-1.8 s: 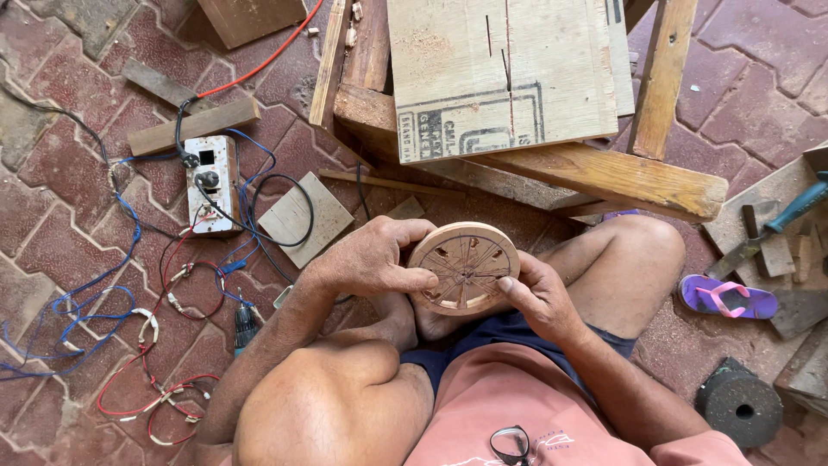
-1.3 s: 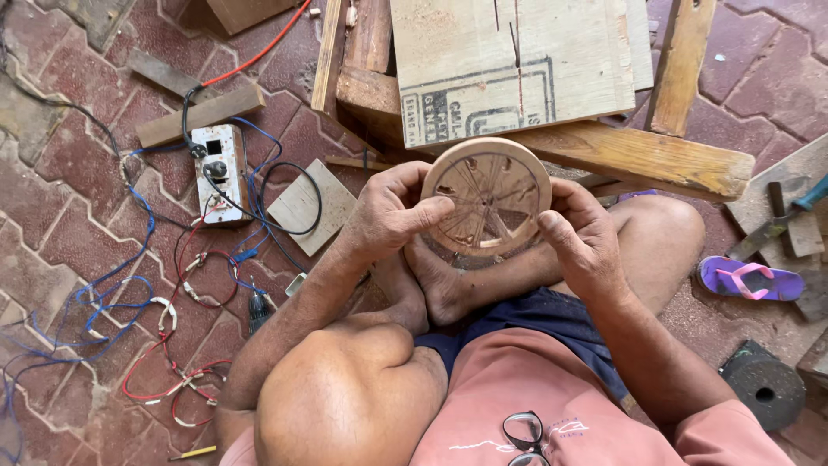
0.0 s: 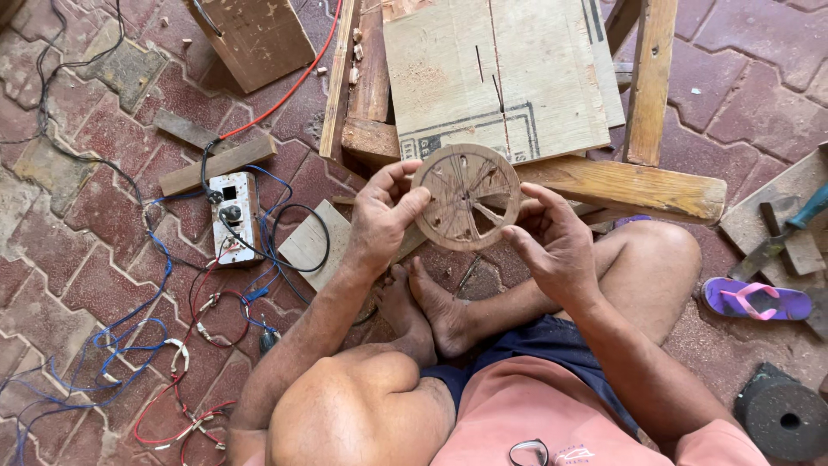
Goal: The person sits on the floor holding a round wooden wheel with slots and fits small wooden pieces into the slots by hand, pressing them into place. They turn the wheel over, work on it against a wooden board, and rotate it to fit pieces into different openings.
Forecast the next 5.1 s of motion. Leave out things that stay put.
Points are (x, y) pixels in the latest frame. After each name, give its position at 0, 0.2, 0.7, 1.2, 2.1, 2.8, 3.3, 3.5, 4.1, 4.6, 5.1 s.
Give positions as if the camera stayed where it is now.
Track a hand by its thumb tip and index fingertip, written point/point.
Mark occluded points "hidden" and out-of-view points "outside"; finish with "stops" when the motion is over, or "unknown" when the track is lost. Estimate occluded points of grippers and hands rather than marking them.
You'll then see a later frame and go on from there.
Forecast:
round wooden wheel with slots: (466, 197) (472, 162) (491, 185) (442, 290) (432, 256) (429, 261) (429, 260) (429, 260) (424, 261) (420, 220) (429, 214)
left hand: (424, 190)/(422, 164) (428, 156)/(426, 129) (441, 187)/(440, 159) (369, 248)/(373, 250) (414, 250)/(415, 240) (412, 255)/(410, 242) (413, 254)/(412, 243) (414, 253)/(412, 243) (406, 256)/(407, 245) (396, 215)/(395, 194) (407, 208)/(404, 188)
right hand: (506, 230)/(521, 184) (506, 206)/(533, 150) (534, 203)/(539, 194) (475, 296)/(479, 288) (554, 134)/(519, 113) (548, 131)/(520, 112) (549, 138)/(517, 119) (547, 136)/(513, 118) (538, 140)/(504, 119) (537, 129)/(505, 119) (528, 134)/(503, 124)

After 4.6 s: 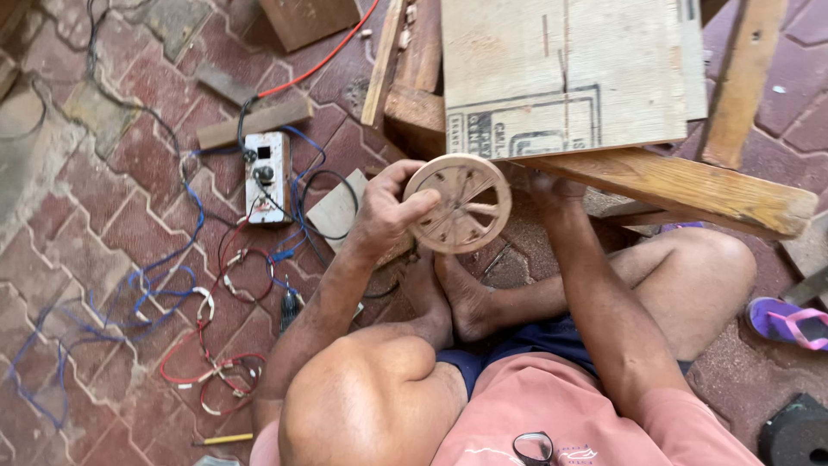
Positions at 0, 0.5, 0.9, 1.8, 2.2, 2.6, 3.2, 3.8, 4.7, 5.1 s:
round wooden wheel with slots: (457, 203) (467, 199) (470, 193) (506, 178) (517, 189) (530, 191) (537, 203) (526, 214) (540, 171) (559, 120)
left hand: (433, 195)/(433, 173) (445, 190)/(444, 168) (448, 185)/(447, 163) (483, 175)/(480, 135) (491, 186)/(490, 144) (501, 187)/(507, 138) (489, 209)/(502, 158) (478, 219)/(485, 171) (484, 174)/(490, 136) (502, 131)/(504, 89)
right hand: (595, 117)/(560, 103) (584, 122)/(556, 108) (569, 122)/(544, 109) (512, 240)/(510, 225) (544, 235)/(539, 208) (560, 234)/(552, 209) (573, 251)/(561, 226) (556, 261)/(547, 241) (562, 236)/(619, 145) (583, 183)/(628, 79)

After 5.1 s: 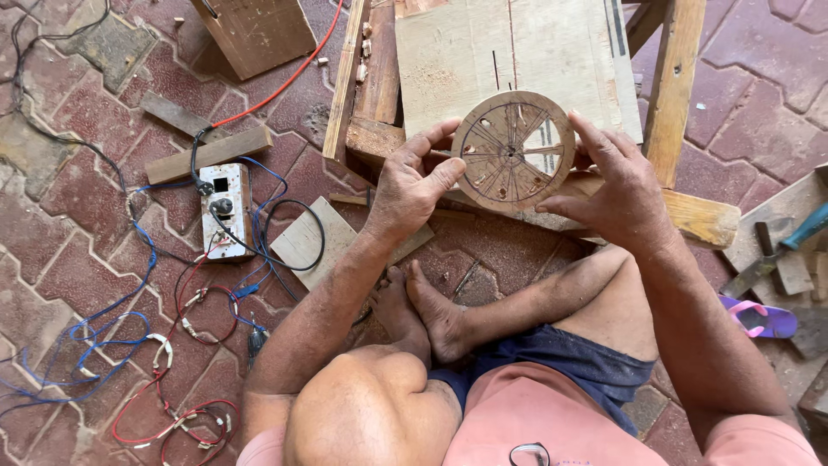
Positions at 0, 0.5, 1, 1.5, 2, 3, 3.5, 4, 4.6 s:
round wooden wheel with slots: (514, 151) (512, 152) (500, 163) (492, 132) (503, 129) (500, 131) (497, 135) (495, 134) (488, 134)
left hand: (461, 164)/(461, 124) (471, 180)/(461, 127) (457, 170)/(454, 132) (451, 128)/(449, 103) (466, 133)/(455, 110) (465, 131)/(456, 106) (467, 130)/(453, 104) (504, 190)/(460, 116) (511, 182)/(466, 112)
right hand: (541, 208)/(572, 114) (543, 205)/(568, 119) (540, 205)/(559, 145) (517, 187)/(551, 109) (522, 195)/(556, 95) (514, 192)/(549, 103) (511, 192)/(543, 116) (513, 190)/(537, 130) (523, 171)/(534, 148)

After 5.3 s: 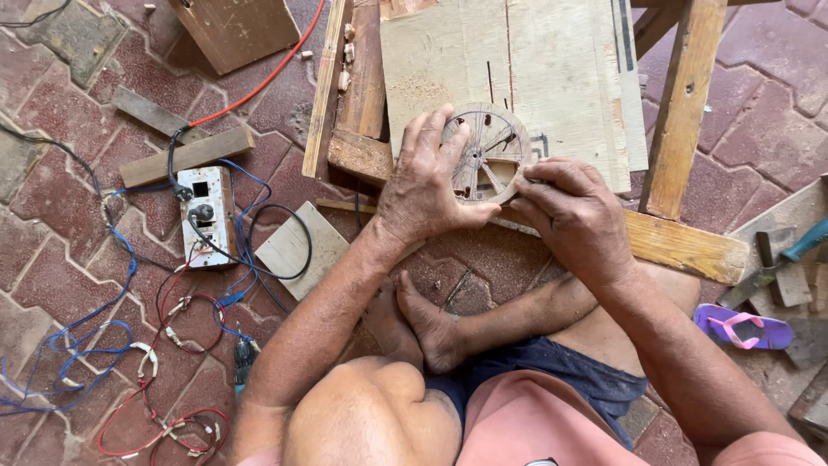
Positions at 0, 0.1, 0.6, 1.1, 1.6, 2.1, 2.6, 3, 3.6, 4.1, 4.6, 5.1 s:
round wooden wheel with slots: (481, 154) (481, 153) (481, 150) (478, 144) (477, 145) (476, 143) (476, 141) stops
left hand: (488, 207)/(460, 126) (488, 205)/(462, 123) (483, 205)/(465, 121) (477, 205)/(466, 114) (473, 202)/(469, 114) (467, 199)/(472, 109) (463, 195)/(472, 105) (460, 190)/(470, 101) (461, 188)/(471, 100) (484, 195)/(471, 107) (486, 194)/(478, 111) (496, 186)/(480, 111)
right hand: (517, 205)/(522, 181) (516, 207)/(521, 181) (516, 210)/(518, 183) (519, 209)/(511, 185) (520, 211)/(506, 186) (522, 212)/(505, 186) (519, 210)/(501, 183) (519, 207)/(500, 176) (506, 208)/(497, 183) (501, 210)/(496, 179) (503, 214)/(502, 183) (499, 229)/(499, 201)

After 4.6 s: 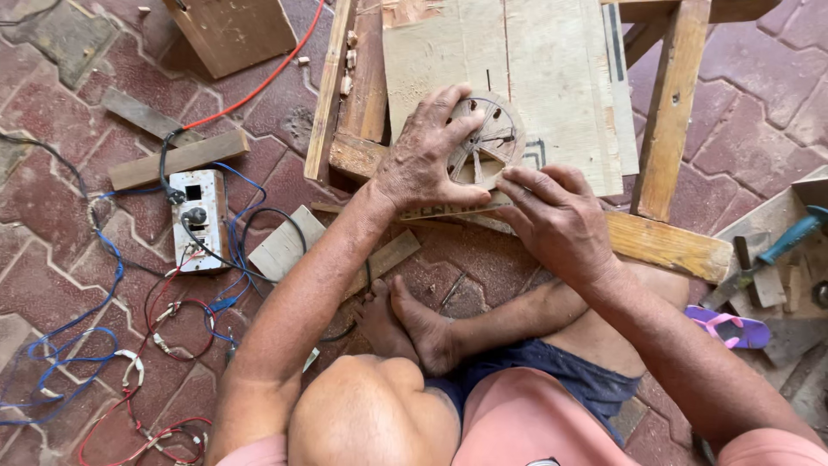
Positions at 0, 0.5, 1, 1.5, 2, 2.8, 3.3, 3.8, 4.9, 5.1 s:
left hand: (485, 196)/(479, 116) (496, 188)/(480, 115) (487, 194)/(478, 119) (492, 195)/(479, 116) (493, 194)/(479, 117) (491, 195)/(480, 117) (482, 174)/(481, 112) stops
right hand: (503, 214)/(503, 184) (500, 229)/(500, 201) (504, 190)/(504, 171) (491, 180)/(490, 167) (490, 179)/(487, 169) (495, 191)/(485, 188) (452, 244)/(468, 190) (464, 223)/(463, 182) (459, 229)/(458, 181) (458, 227)/(458, 179)

